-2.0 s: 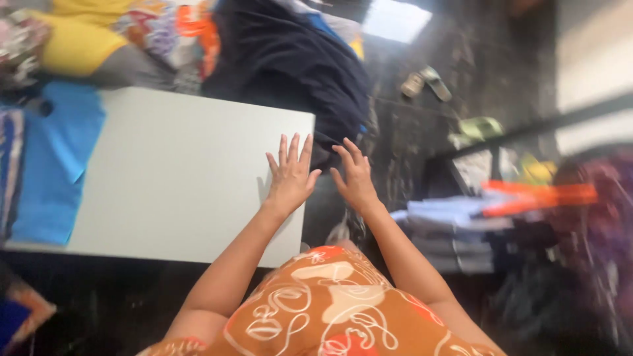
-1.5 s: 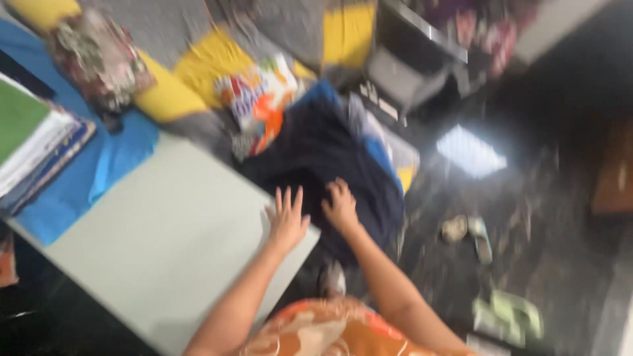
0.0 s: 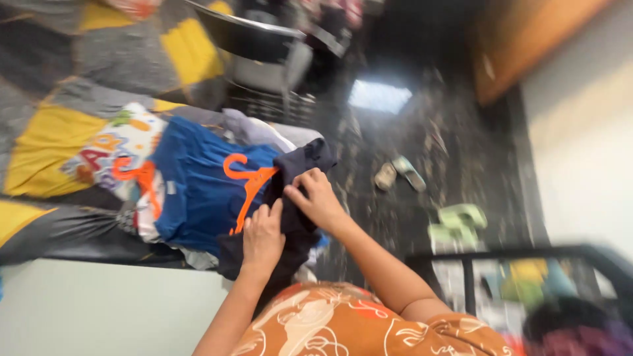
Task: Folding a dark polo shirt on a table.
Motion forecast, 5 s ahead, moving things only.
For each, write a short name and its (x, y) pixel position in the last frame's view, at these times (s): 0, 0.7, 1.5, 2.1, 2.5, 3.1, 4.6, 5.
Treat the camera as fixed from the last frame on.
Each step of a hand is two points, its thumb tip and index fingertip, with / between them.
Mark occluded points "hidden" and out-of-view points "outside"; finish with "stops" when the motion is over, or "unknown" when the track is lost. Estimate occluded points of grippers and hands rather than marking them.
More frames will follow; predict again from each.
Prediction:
dark navy polo shirt: (282, 218) (296, 265) (327, 297) (323, 288) (313, 274) (278, 232) outside (505, 343)
orange plastic hanger: (253, 186) (352, 228) (330, 256) (354, 251) (343, 256) (369, 237) (563, 352) (536, 323)
left hand: (278, 231)/(278, 199) (345, 279)/(346, 271) (322, 210)/(295, 169) (301, 204)/(310, 180) (312, 198)/(316, 188) (320, 216)/(330, 206) (489, 293)/(517, 244) (484, 286)/(514, 242)
right hand: (288, 192)/(295, 183) (317, 229)/(318, 240) (363, 292)/(367, 292) (372, 264)/(393, 256) (351, 240)/(352, 216) (401, 228)/(392, 216) (536, 287)/(546, 274) (515, 274)/(515, 275)

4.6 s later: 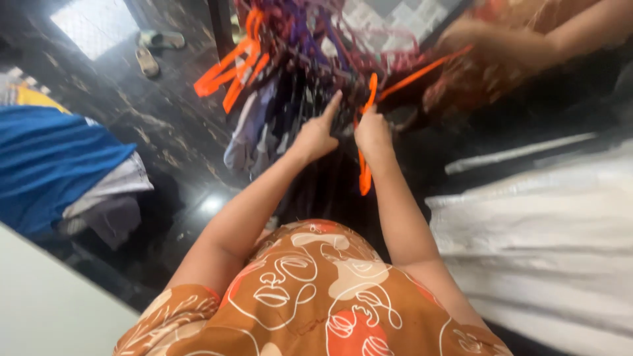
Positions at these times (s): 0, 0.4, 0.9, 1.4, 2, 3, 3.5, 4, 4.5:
dark navy polo shirt: (321, 183) (318, 165) (320, 155) (238, 161) (186, 201) (114, 173) (85, 206) (162, 224) (158, 202)
orange plastic hanger: (365, 148) (356, 133) (108, 76) stops
left hand: (331, 137)/(336, 85) (332, 136)/(342, 88) (335, 123)/(333, 101) (229, 151)/(220, 142) (202, 169)/(188, 155) (59, 184)/(98, 173) (100, 193)/(37, 158) (183, 211)/(186, 208) (134, 181)/(137, 162)
right hand: (367, 120)/(373, 107) (360, 120)/(362, 121) (333, 135)/(343, 122) (244, 143)/(239, 127) (208, 174)/(207, 177) (150, 126)/(148, 122) (88, 177)/(86, 171) (109, 194)/(114, 188) (169, 170)/(156, 144)

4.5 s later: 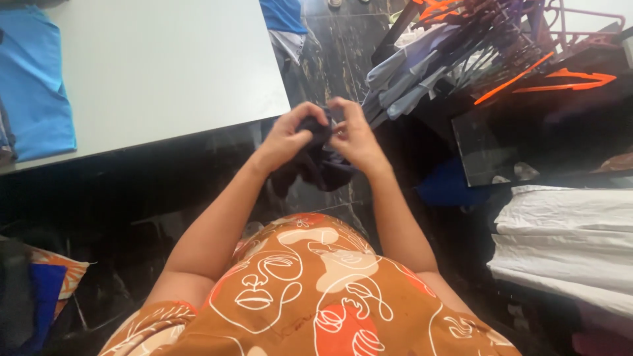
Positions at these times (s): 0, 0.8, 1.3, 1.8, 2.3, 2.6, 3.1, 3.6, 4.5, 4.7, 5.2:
dark navy polo shirt: (315, 163) (330, 148) (321, 156) (347, 109) (323, 136) (332, 156) (346, 135) (343, 125) (306, 159) (302, 156) (313, 150)
left hand: (305, 136)/(319, 121) (351, 143)/(350, 137) (312, 122)/(324, 115) (337, 143)/(325, 91) (332, 90)/(339, 97) (372, 126)/(381, 129) (339, 105)/(351, 98) (261, 119)/(251, 116) (326, 126)/(337, 111) (327, 118)/(339, 113) (288, 106)/(291, 92)
right hand: (333, 137)/(332, 107) (358, 119)/(338, 123) (322, 136)/(310, 131) (393, 51)/(385, 36) (331, 135)/(326, 120) (311, 143)/(313, 128) (322, 135)/(329, 112) (444, 94)/(423, 83) (328, 140)/(350, 114) (321, 141)/(326, 126) (378, 113)/(367, 113)

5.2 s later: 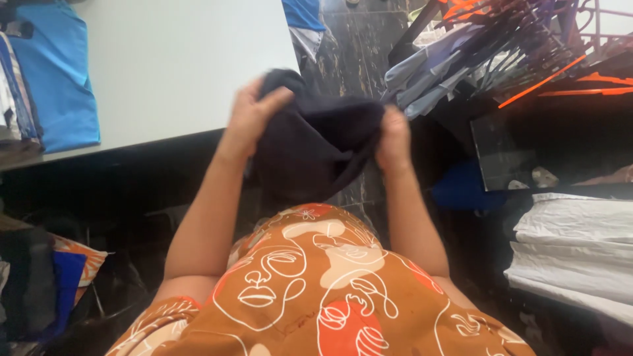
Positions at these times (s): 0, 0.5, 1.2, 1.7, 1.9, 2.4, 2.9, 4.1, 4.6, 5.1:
dark navy polo shirt: (316, 143) (354, 135) (350, 128) (311, 126) (300, 123) (322, 138) (354, 115) (288, 98) (198, 136) (195, 85)
left hand: (292, 99)/(295, 84) (320, 123)/(315, 118) (312, 83)/(314, 69) (317, 69)/(324, 59) (298, 64)/(308, 61) (332, 107)/(318, 79) (348, 89)/(342, 70) (183, 102)/(187, 100) (66, 110)/(38, 92) unknown
right hand: (383, 107)/(372, 107) (413, 89)/(394, 83) (427, 90)/(420, 89) (325, 135)/(318, 125) (329, 131)/(321, 128) (374, 80)/(364, 77) (407, 62)/(402, 63) (362, 116)/(387, 61) (314, 151)/(311, 141) (280, 153)/(282, 143)

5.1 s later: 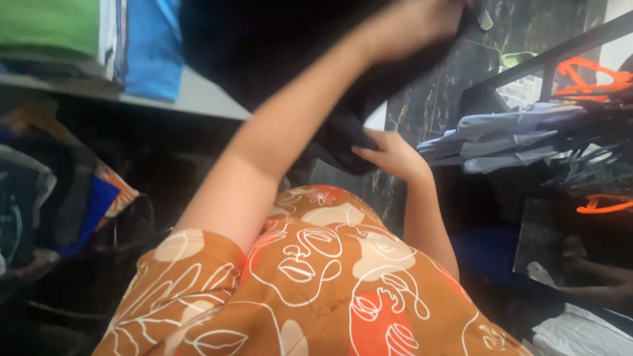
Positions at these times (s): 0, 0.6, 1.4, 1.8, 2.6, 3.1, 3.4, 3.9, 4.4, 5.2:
dark navy polo shirt: (297, 59) (363, 87) (367, 109) (358, 111) (358, 117) (361, 118) (360, 117) (366, 116) stops
right hand: (354, 152)/(357, 142) (334, 170)/(343, 160) (346, 107)/(360, 90) (341, 101)/(355, 89) (364, 101)/(365, 101) (342, 108)/(352, 107) (355, 109)/(361, 107) (360, 109)/(373, 94) stops

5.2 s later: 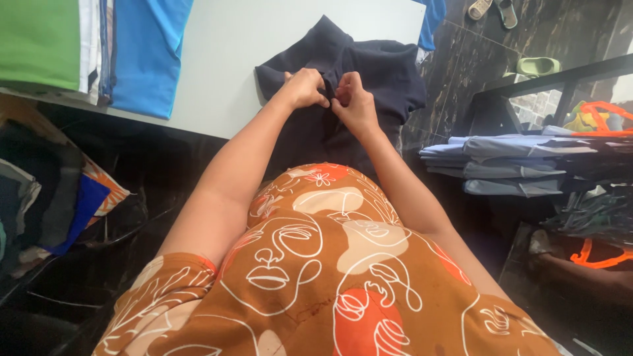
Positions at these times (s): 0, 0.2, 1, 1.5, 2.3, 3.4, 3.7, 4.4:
left hand: (326, 106)/(321, 89) (327, 106)/(324, 91) (326, 99)/(330, 93) (330, 99)/(336, 87) (338, 91)/(338, 80) (345, 87)/(344, 74) (346, 87)/(345, 77) (336, 83)/(334, 76)
right hand: (333, 98)/(345, 83) (334, 96)/(347, 83) (330, 103)/(344, 88) (333, 101)/(349, 88) (344, 88)/(357, 83) (350, 86)/(353, 78) stops

